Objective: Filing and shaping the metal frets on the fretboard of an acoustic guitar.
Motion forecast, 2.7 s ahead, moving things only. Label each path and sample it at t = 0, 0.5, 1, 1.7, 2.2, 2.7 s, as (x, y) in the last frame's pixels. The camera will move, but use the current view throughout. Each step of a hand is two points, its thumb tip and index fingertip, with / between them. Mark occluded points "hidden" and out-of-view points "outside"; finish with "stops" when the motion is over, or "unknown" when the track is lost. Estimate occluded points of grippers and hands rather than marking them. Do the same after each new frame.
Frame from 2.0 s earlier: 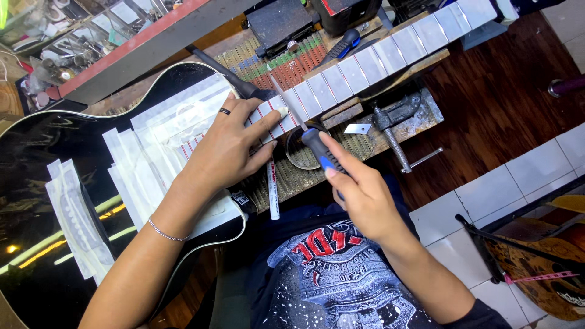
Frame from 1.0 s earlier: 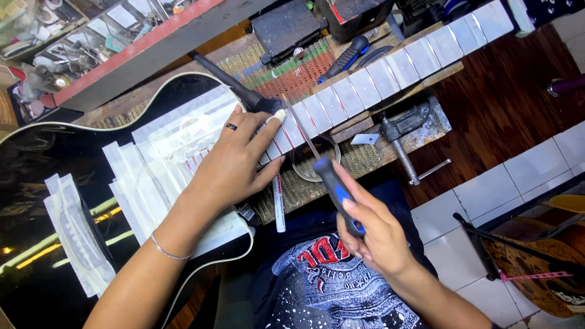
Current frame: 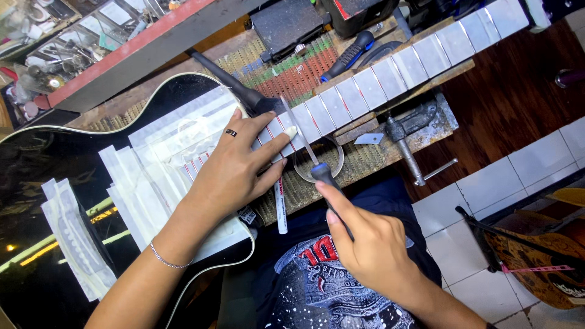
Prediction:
metal file with blue and gray handle: (319, 169) (329, 187) (341, 179) (323, 168) (337, 188) (337, 177)
left hand: (282, 161)/(288, 137) (282, 159)/(287, 134) (282, 161)/(287, 134) (282, 161)/(286, 133) (284, 161)/(288, 133) (285, 163)/(278, 120)
right hand: (334, 216)/(321, 185) (344, 238)/(333, 203) (361, 227)/(356, 183) (343, 218)/(338, 171) (359, 237)/(353, 192) (351, 226)/(351, 180)

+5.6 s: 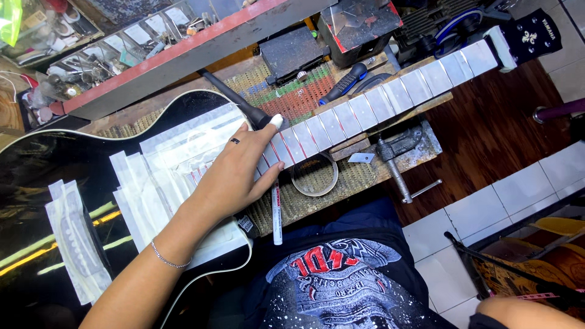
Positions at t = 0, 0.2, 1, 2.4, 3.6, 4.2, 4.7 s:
metal file with blue and gray handle: hidden hidden (343, 196) (318, 179) (378, 227) (361, 214) (355, 200)
left hand: (280, 164)/(277, 126) (280, 163)/(277, 125) (286, 172)/(288, 147) (287, 168)/(288, 144) (285, 172)/(283, 128) (303, 165)/(300, 128) (292, 170)/(305, 153)

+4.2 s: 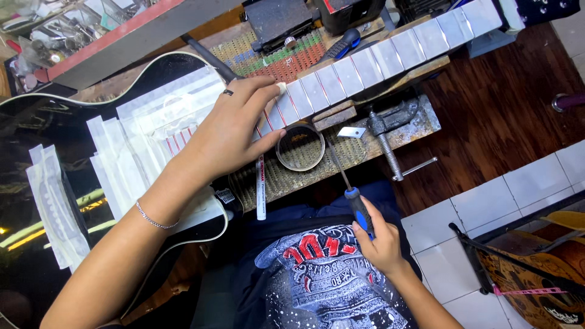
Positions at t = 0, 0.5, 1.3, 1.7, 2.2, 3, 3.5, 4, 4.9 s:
metal file with blue and gray handle: (351, 192) (339, 172) (338, 195) (334, 162) (329, 158) (335, 183) (335, 172) (332, 164) (323, 156)
left hand: (282, 132)/(278, 91) (272, 138)/(285, 119) (265, 138)/(290, 120) (267, 141)/(287, 124) (270, 142)/(287, 122) (266, 143)/(289, 124) stops
right hand: (356, 226)/(362, 200) (354, 218)/(352, 179) (350, 239)/(353, 202) (354, 202)/(351, 166) (355, 197)/(345, 163) (357, 225)/(350, 188) (358, 214)/(351, 177) (354, 206)/(349, 169) (342, 200)/(339, 160)

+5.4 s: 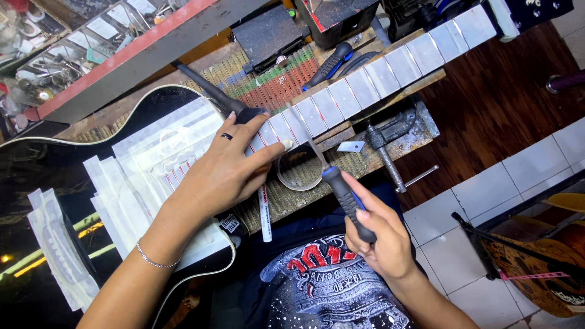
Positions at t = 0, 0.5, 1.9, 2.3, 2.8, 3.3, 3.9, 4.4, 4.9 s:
metal file with blue and gray handle: (329, 171) (330, 206) (343, 192) (330, 204) (335, 208) (337, 209) (327, 194) (324, 187) (319, 176)
left hand: (265, 167)/(278, 148) (262, 174)/(282, 153) (262, 170)/(281, 151) (267, 171)/(287, 153) (265, 173)/(284, 151) (262, 171)/(282, 152) (265, 168)/(276, 134) (264, 167)/(277, 133) (265, 168)/(272, 131)
right hand: (359, 213)/(344, 174) (343, 251)/(342, 218) (360, 239)/(355, 198) (343, 252)/(342, 210) (354, 253)/(349, 213) (358, 249)/(350, 211) (346, 236)/(339, 196) (343, 233)/(338, 189) (334, 226)/(332, 183)

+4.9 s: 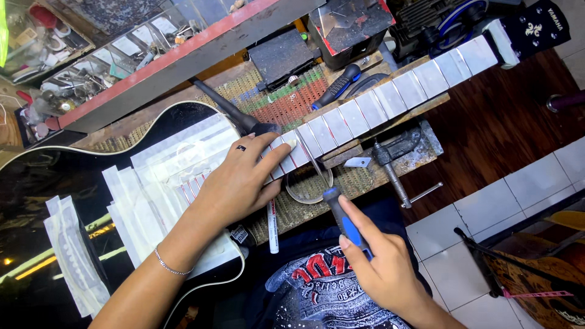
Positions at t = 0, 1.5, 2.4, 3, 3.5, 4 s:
metal file with blue and gray handle: (330, 191) (316, 181) (329, 204) (329, 204) (334, 202) (331, 185)
right hand: (345, 241)/(343, 199) (328, 228)/(328, 185) (343, 255)/(343, 213) (343, 258)/(344, 212) (354, 248)/(348, 205) (354, 228)/(346, 186)

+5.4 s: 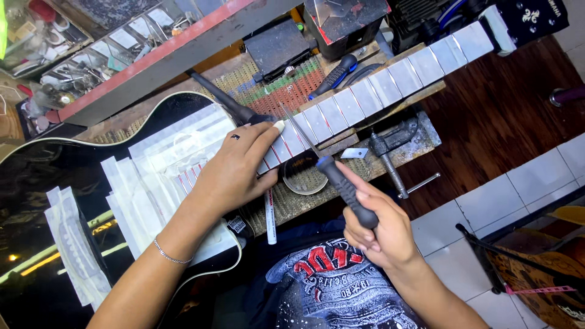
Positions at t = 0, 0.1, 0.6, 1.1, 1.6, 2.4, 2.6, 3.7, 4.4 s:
metal file with blue and gray handle: (324, 162) (333, 180) (321, 190) (323, 194) (381, 214) (359, 216) (361, 210) (342, 208) (357, 202)
left hand: (273, 171)/(277, 129) (274, 171)/(278, 129) (273, 174)/(280, 137) (272, 171)/(285, 143) (271, 171)/(272, 129) (271, 174)/(269, 129) (276, 175)/(270, 129) (181, 242)/(172, 214) (202, 248)/(170, 203)
right hand: (359, 198)/(336, 165) (368, 218)/(346, 182) (335, 236)/(336, 192) (336, 243)/(327, 205) (364, 251)/(395, 225) (370, 249)/(373, 223) (374, 245)/(374, 217) (358, 244)/(360, 215) (372, 240)/(377, 210)

